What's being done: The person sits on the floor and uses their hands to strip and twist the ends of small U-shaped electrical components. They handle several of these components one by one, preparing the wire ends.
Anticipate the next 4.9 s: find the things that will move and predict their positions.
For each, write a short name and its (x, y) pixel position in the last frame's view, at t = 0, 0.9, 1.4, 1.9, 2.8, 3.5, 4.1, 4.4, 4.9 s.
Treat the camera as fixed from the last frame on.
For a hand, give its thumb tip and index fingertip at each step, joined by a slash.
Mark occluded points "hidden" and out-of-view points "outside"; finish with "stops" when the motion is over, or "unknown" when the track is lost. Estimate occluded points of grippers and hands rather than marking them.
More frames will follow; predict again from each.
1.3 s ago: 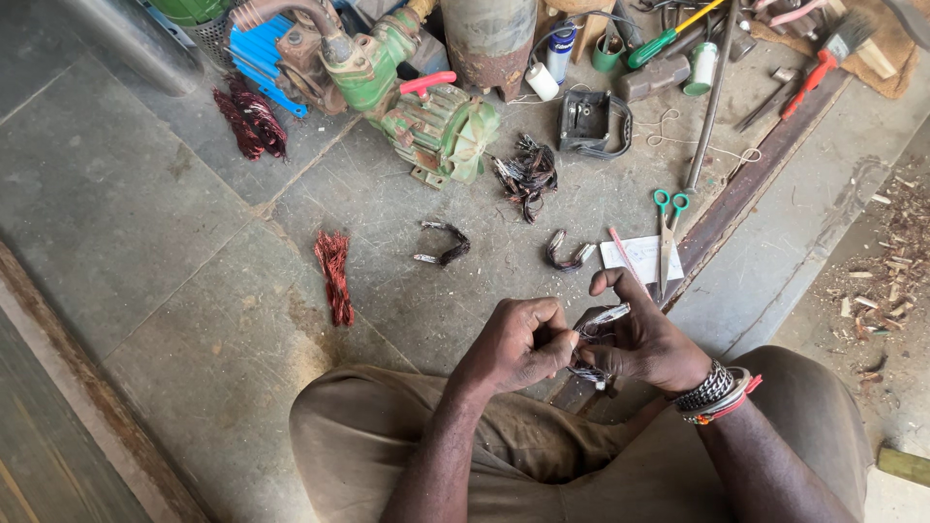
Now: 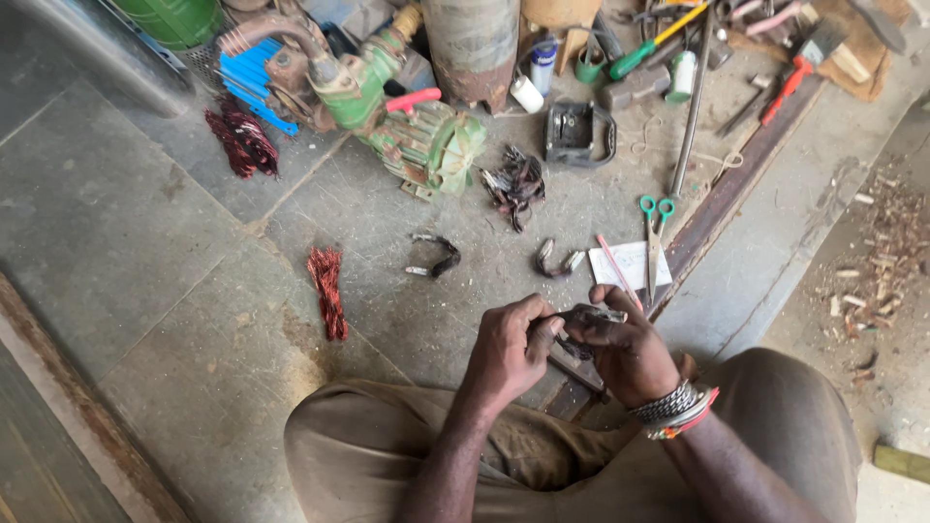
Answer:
left hand: (559, 317)/(547, 325) (549, 333)/(550, 333) (567, 341)/(568, 342) (566, 338)/(562, 341) (563, 338)/(560, 341) (563, 331)/(553, 338) (560, 323)/(550, 332) (567, 324)/(557, 333) (563, 321)/(550, 329)
right hand: (592, 337)/(595, 297) (581, 322)/(583, 289) (588, 322)/(587, 290) (585, 342)/(580, 301) (591, 335)/(596, 295) (578, 339)/(580, 289) (592, 330)/(582, 299) (588, 327)/(577, 316) (590, 322)/(581, 315)

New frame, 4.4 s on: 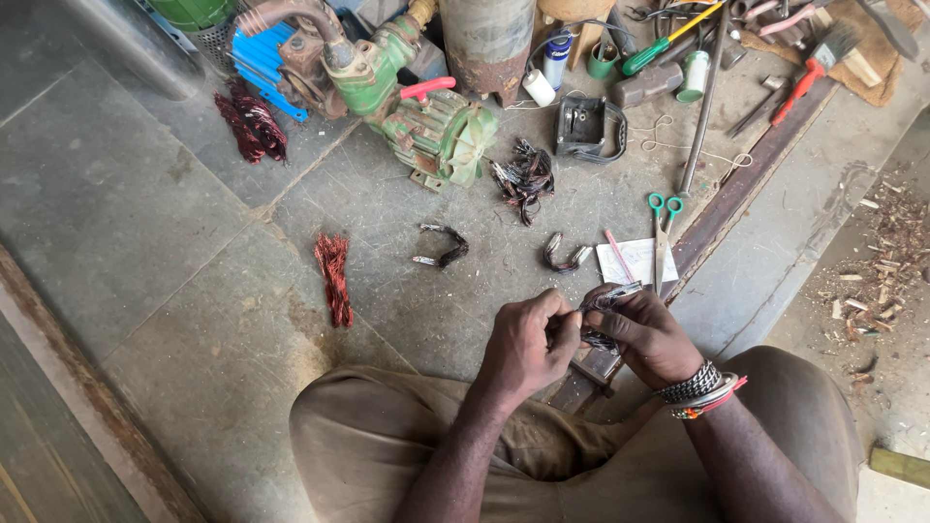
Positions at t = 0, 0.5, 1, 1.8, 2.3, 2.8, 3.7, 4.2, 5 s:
left hand: (576, 316)/(567, 325) (573, 312)/(560, 321) (571, 315)/(563, 321) (570, 312)/(560, 318) (568, 305)/(559, 314) (575, 313)/(569, 321) (573, 313)/(562, 325) (560, 306)/(557, 316) (564, 300)/(558, 314)
right hand: (597, 319)/(585, 308) (598, 315)/(589, 308) (594, 319)/(590, 310) (600, 324)/(588, 311) (596, 326)/(581, 313) (609, 335)/(588, 302) (602, 337)/(580, 312) (590, 335)/(577, 324) (585, 323)/(579, 314)

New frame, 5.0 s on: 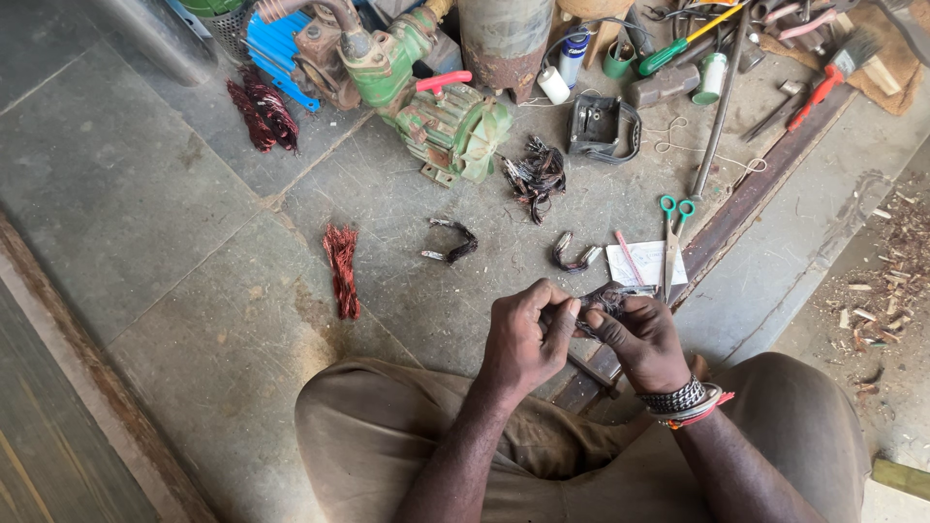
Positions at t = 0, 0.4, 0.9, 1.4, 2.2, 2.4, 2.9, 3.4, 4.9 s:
right hand: (594, 322)/(588, 312) (589, 322)/(584, 317) (617, 326)/(596, 304) (603, 320)/(598, 309) (598, 320)/(584, 310) (587, 319)/(584, 311) (601, 316)/(575, 301) (620, 333)/(602, 314) (584, 326)/(576, 306)

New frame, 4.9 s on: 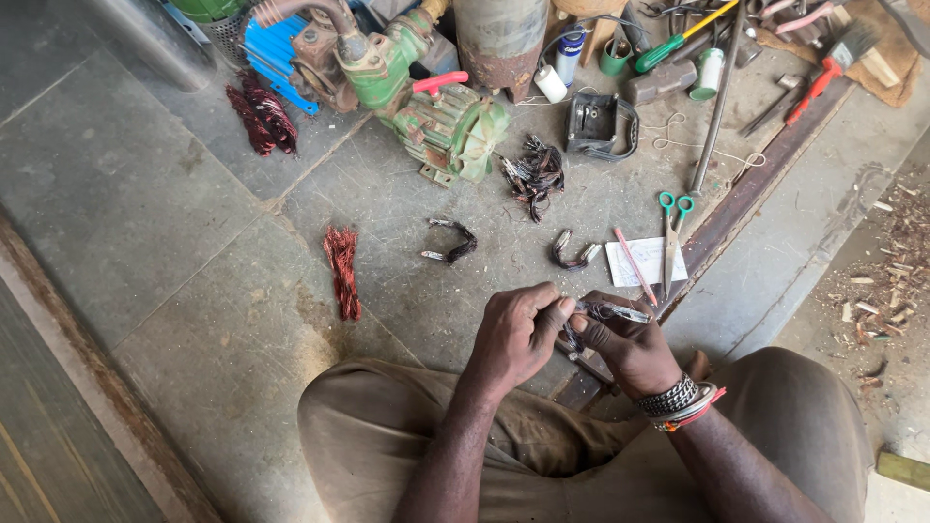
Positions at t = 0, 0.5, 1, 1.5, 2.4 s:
left hand: (569, 298)/(552, 319) (572, 298)/(565, 317) (568, 290)/(560, 312) (575, 295)/(571, 309) (559, 285)/(557, 306)
right hand: (579, 323)/(572, 304) (597, 321)/(566, 298) (593, 308)/(583, 295) (595, 308)/(586, 298) (588, 315)/(580, 298)

